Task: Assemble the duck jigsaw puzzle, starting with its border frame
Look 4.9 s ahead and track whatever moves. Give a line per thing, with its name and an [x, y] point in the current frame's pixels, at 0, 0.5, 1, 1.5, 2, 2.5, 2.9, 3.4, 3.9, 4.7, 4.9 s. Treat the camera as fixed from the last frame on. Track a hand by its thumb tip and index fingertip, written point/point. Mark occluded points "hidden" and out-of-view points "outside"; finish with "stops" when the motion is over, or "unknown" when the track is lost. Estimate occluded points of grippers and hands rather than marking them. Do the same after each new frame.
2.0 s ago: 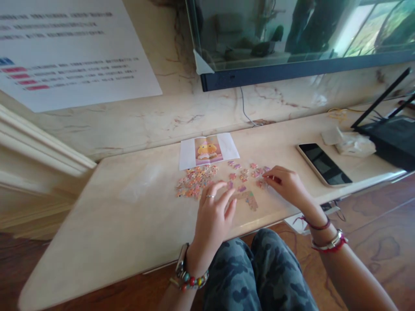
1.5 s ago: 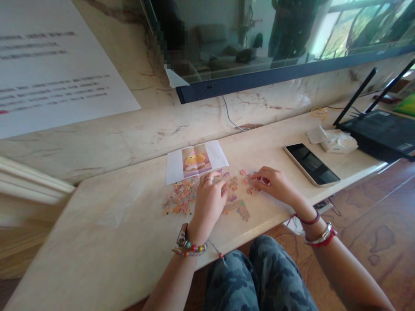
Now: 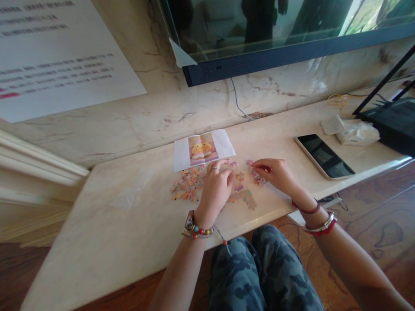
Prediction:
small pastel jigsaw piece: hidden hidden hidden hidden hidden [265, 182] [267, 181] [267, 180] [269, 181] [218, 217] [220, 216]
left hand: [231, 176]/[235, 174] [230, 175]/[234, 174] [227, 176]/[230, 174] [228, 176]/[230, 175] [228, 175]/[229, 174] [230, 175]/[231, 174] [228, 176]/[231, 174] [225, 176]/[228, 173] [227, 177]/[231, 173] [217, 225]/[218, 220] [217, 224]/[219, 221]
right hand: [256, 170]/[252, 170] [256, 178]/[250, 178] [263, 186]/[262, 183] [269, 183]/[262, 178] [265, 186]/[265, 183] [266, 187]/[268, 182] [268, 185]/[269, 181] [270, 184]/[268, 178] [271, 182]/[272, 182] [225, 218]/[223, 219] [227, 215]/[225, 217]

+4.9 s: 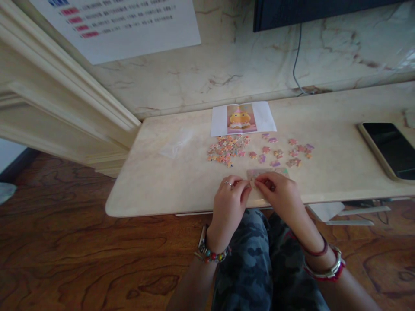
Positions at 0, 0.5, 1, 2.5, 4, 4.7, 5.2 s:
small pastel jigsaw piece: [252, 182] [251, 181] [252, 180] hidden [274, 170] stops
left hand: [248, 189]/[250, 186] [248, 187]/[251, 178] [248, 186]/[250, 181] [287, 160]/[288, 155] [247, 172]/[249, 167] [246, 169]/[250, 166] [246, 167]/[250, 162]
right hand: [260, 183]/[257, 184] [256, 182]/[255, 185] [256, 190]/[250, 191] [324, 150]/[317, 148] [300, 170]/[292, 163] [289, 168]/[279, 160] [315, 158]/[305, 153]

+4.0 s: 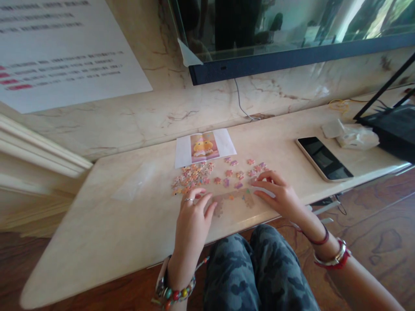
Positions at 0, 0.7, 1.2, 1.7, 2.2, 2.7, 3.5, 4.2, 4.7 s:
left hand: [212, 201]/[214, 196] [212, 198]/[216, 194] [210, 197]/[214, 190] [228, 184]/[231, 176] [232, 186]/[236, 179] [232, 186]/[236, 179] [223, 190]/[226, 184] [220, 192]/[223, 186] [220, 191]/[223, 186]
right hand: [257, 190]/[251, 184] [251, 188]/[242, 182] [268, 176]/[261, 172] [263, 176]/[258, 176] [260, 179]/[257, 174] [262, 178]/[259, 175] [257, 181]/[253, 176] [264, 178]/[263, 181] [269, 176]/[260, 171]

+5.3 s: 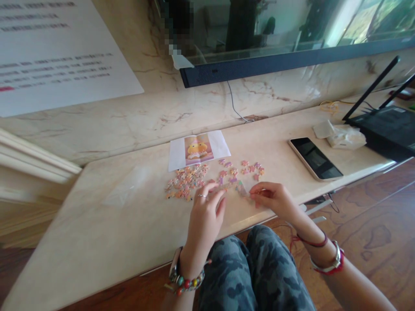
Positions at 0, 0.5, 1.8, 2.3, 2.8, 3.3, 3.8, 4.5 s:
left hand: [222, 198]/[226, 193] [239, 211]/[244, 203] [240, 210]/[245, 202] [244, 204]/[247, 195] [244, 194]/[247, 197] [246, 179]/[248, 175] [242, 181]/[243, 177] [239, 183]/[241, 178]
right hand: [251, 196]/[250, 195] [248, 198]/[248, 200] [248, 194]/[250, 196] [273, 167]/[269, 167] [265, 169]/[259, 166] [253, 170]/[254, 170] stops

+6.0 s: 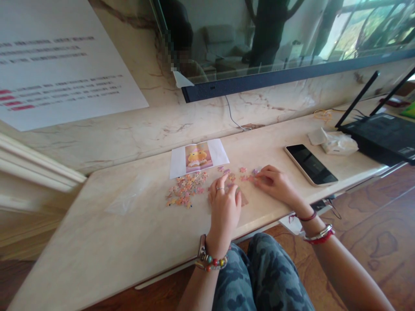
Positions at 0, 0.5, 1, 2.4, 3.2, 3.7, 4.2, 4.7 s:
small pink-orange jigsaw piece: [254, 180] [254, 183] [245, 207] [246, 208] stops
left hand: [237, 193]/[239, 189] [233, 199]/[237, 193] [240, 220]/[243, 210] [239, 220]/[245, 210] [237, 218]/[242, 207] [238, 220]/[240, 208] [236, 219]/[238, 208] [220, 215]/[223, 204]
right hand: [257, 183]/[254, 178] [256, 190]/[255, 186] [248, 211]/[245, 206] [252, 210]/[246, 211] [264, 177]/[259, 173] [261, 181]/[261, 181] [262, 183]/[259, 178] [263, 183]/[259, 182]

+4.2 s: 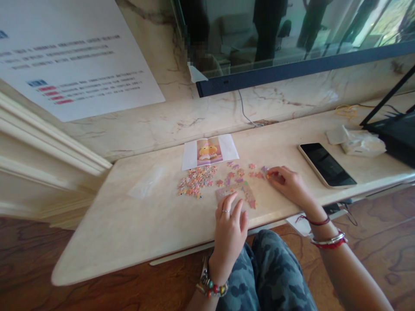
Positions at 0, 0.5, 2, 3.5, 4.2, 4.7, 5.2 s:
small yellow-pink jigsaw piece: hidden hidden hidden [238, 173] [240, 195] [235, 202] [227, 207]
left hand: [243, 212]/[245, 202] [227, 207]/[231, 197] [213, 179]/[219, 177] [215, 176]/[220, 173] stops
right hand: [271, 180]/[268, 175] [272, 180]/[268, 179] [271, 180]/[267, 178] [244, 176]/[239, 176] [241, 201]/[240, 193] [236, 208]/[235, 204] [229, 208]/[227, 211]

